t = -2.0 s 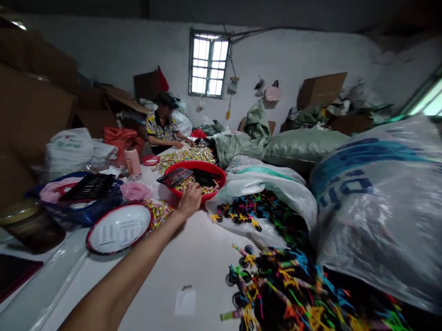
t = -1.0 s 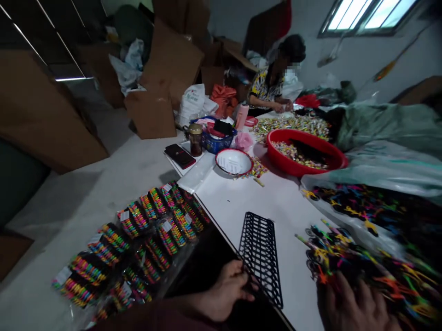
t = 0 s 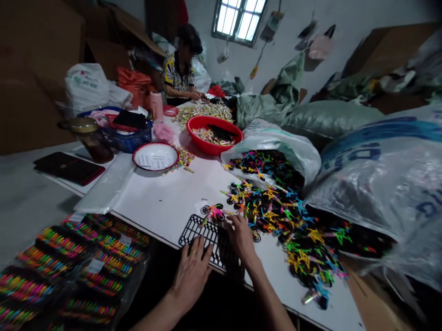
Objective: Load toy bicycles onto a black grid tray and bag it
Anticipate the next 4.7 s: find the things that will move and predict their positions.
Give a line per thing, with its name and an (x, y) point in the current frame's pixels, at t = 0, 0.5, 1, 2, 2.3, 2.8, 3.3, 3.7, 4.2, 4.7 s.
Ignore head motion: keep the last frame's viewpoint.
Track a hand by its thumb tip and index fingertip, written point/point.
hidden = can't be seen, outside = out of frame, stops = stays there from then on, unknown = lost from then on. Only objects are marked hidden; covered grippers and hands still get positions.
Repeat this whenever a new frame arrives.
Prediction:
black grid tray: (209, 243) (221, 244) (230, 250) (233, 253) (234, 246) (232, 245) (233, 244) (234, 246) (226, 247) (220, 250)
orange toy bicycle: hidden (233, 206) (233, 222) (217, 221) (217, 213) stops
pink toy bicycle: (214, 212) (214, 212) (214, 212) (215, 199) (226, 231) (210, 238) (207, 232) (211, 242) (202, 237) (224, 240)
left hand: (210, 264)/(214, 246) (209, 264)/(215, 253) (198, 258)/(203, 248) (196, 257)/(203, 252) (200, 246)/(205, 238) (193, 244)/(203, 237) (190, 243)/(200, 223) (191, 245)/(202, 223) (185, 244)/(195, 229) (186, 221)/(188, 211)
right hand: (225, 221)/(221, 218) (219, 214)/(217, 209) (212, 228)/(212, 226) (218, 202)/(215, 202) (219, 231)/(217, 231) (204, 249)/(200, 245) (203, 245)/(199, 241) (205, 252)/(200, 250) (223, 240)/(216, 231) (247, 214)/(241, 214)

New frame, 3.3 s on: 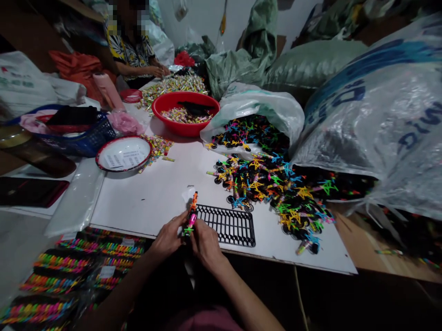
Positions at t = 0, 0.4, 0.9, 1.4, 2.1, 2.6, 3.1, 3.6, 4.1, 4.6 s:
black grid tray: (222, 225) (223, 228) (216, 230) (210, 235) (216, 228) (218, 228) (218, 229) (213, 230) (215, 223) (213, 225)
orange toy bicycle: (194, 201) (194, 201) (194, 201) (194, 201) (183, 206) stops
pink toy bicycle: (191, 223) (195, 234) (184, 231) (181, 237) stops
blue toy bicycle: hidden hidden hidden (232, 188) (213, 202) (200, 207) (193, 215) (187, 205) stops
yellow toy bicycle: hidden hidden hidden hidden hidden hidden (220, 202) (218, 197) (203, 215) (193, 233)
left hand: (182, 234)/(189, 212) (185, 236)/(191, 212) (178, 237)/(185, 220) (167, 218)/(169, 206) (185, 216)/(188, 216) (194, 213)/(185, 215) (183, 218)/(191, 211) (182, 221)/(191, 215) (182, 210)/(188, 201) (202, 225)/(197, 227)
right hand: (194, 233)/(190, 231) (198, 240)/(192, 239) (214, 223)/(205, 217) (235, 190)/(229, 192) (201, 215)/(204, 215) (201, 214)/(201, 212) (189, 222)/(186, 218) (224, 195)/(218, 197) (197, 226)/(198, 224) (194, 247)/(200, 243)

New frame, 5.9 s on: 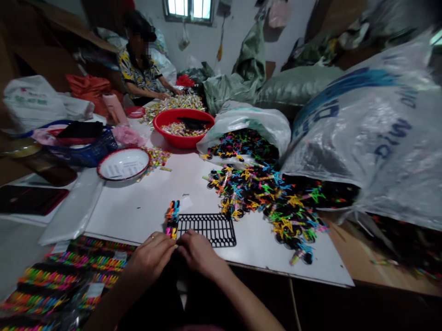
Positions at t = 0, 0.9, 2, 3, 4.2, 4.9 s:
yellow toy bicycle with blue handlebars: hidden (216, 185) (194, 200) (186, 209) (185, 202) (185, 202)
yellow toy bicycle: hidden hidden hidden hidden (206, 214) (181, 229)
left hand: (174, 244)/(181, 244) (181, 214)/(185, 213) (200, 206)/(204, 200) (183, 217)/(188, 210) (174, 216)/(178, 209) (179, 241)/(186, 239)
right hand: (193, 239)/(186, 237) (223, 187)/(218, 187) (198, 220)/(202, 218) (191, 223)/(185, 217) (195, 222)/(197, 220) (190, 235)/(185, 234)

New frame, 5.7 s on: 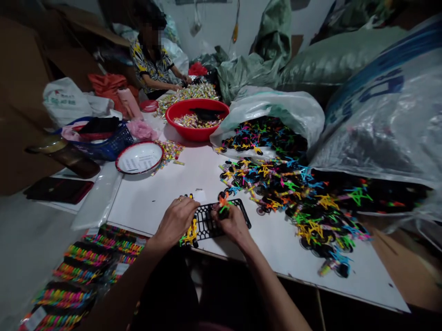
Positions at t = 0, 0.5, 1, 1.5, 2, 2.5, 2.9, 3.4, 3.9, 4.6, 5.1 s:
black grid tray: (218, 219) (219, 219) (216, 243) (213, 241) (214, 217) (213, 215) (211, 217) (214, 215) (211, 218) (216, 219) (217, 220)
orange toy bicycle with green handlebars: (223, 203) (201, 208) (198, 196) stops
blue toy bicycle with green handlebars: hidden hidden (221, 196) (216, 196) (209, 212) (201, 223) (193, 215) (203, 219) stops
yellow toy bicycle with blue handlebars: hidden hidden hidden hidden hidden hidden hidden hidden hidden (234, 189) (223, 197)
left hand: (196, 209)/(201, 208) (200, 211)/(200, 201) (199, 234)/(204, 230) (198, 230)/(205, 225) (196, 204)/(199, 204) (192, 231)/(196, 224) (196, 229)/(199, 230) (167, 221)/(169, 214) (185, 246)/(179, 224) (184, 209)/(183, 193) (201, 207)/(204, 205)
right hand: (214, 213)/(210, 211) (202, 213)/(194, 208) (217, 200)/(216, 195) (217, 207)/(215, 207) (207, 220)/(207, 219) (203, 231)/(197, 230) (198, 233)/(197, 234) (222, 171)/(223, 169) (225, 197)/(220, 197) (235, 194)/(235, 193) (226, 206)/(221, 200)

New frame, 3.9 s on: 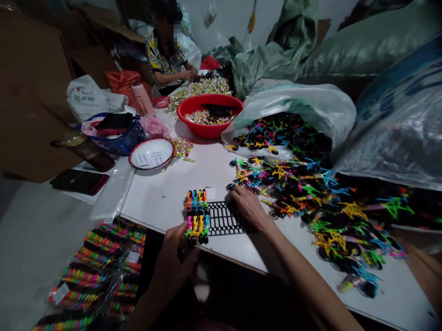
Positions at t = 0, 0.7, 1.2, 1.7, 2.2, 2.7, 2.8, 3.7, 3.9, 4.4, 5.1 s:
black grid tray: (221, 219) (226, 220) (228, 221) (237, 218) (234, 215) (235, 217) (234, 217) (237, 214) (236, 214) (236, 236) (221, 216)
yellow toy bicycle with blue handlebars: hidden (247, 189) (238, 197) (228, 197) (225, 194) (225, 194) (225, 194) (222, 194) (218, 192) (213, 190) (213, 190)
blue toy bicycle with green handlebars: hidden hidden hidden hidden hidden hidden hidden (239, 159) (239, 159) (241, 162) (231, 187)
left hand: (193, 244)/(188, 222) (193, 207)/(193, 191) (210, 206)/(214, 204) (219, 209)/(218, 201) (217, 205)/(214, 208) (213, 205)/(216, 207) (214, 205)/(217, 206) (213, 203)/(221, 200) (216, 204)/(223, 199) (216, 218)/(220, 220) (212, 200)/(212, 203)
right hand: (236, 196)/(230, 196) (246, 194)/(246, 193) (237, 206)/(232, 199) (223, 209)/(222, 207) (221, 210)/(221, 209) (222, 208)/(222, 208) (222, 208)/(221, 208) (222, 210)/(215, 204) (219, 212)/(213, 205) (237, 175)/(232, 176) (226, 195)/(227, 198)

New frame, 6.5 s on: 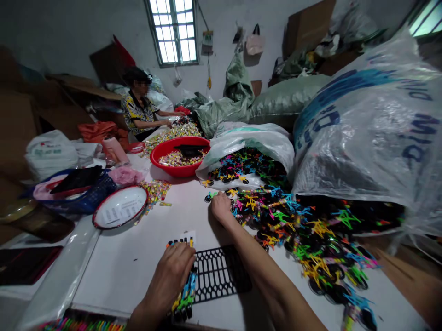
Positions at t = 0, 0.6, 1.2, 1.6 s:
green toy bicycle: (213, 197) (210, 243) (188, 245) (191, 245)
right hand: (216, 197)/(215, 198) (203, 255)/(203, 253) (197, 262)/(191, 262) (226, 221)/(224, 222)

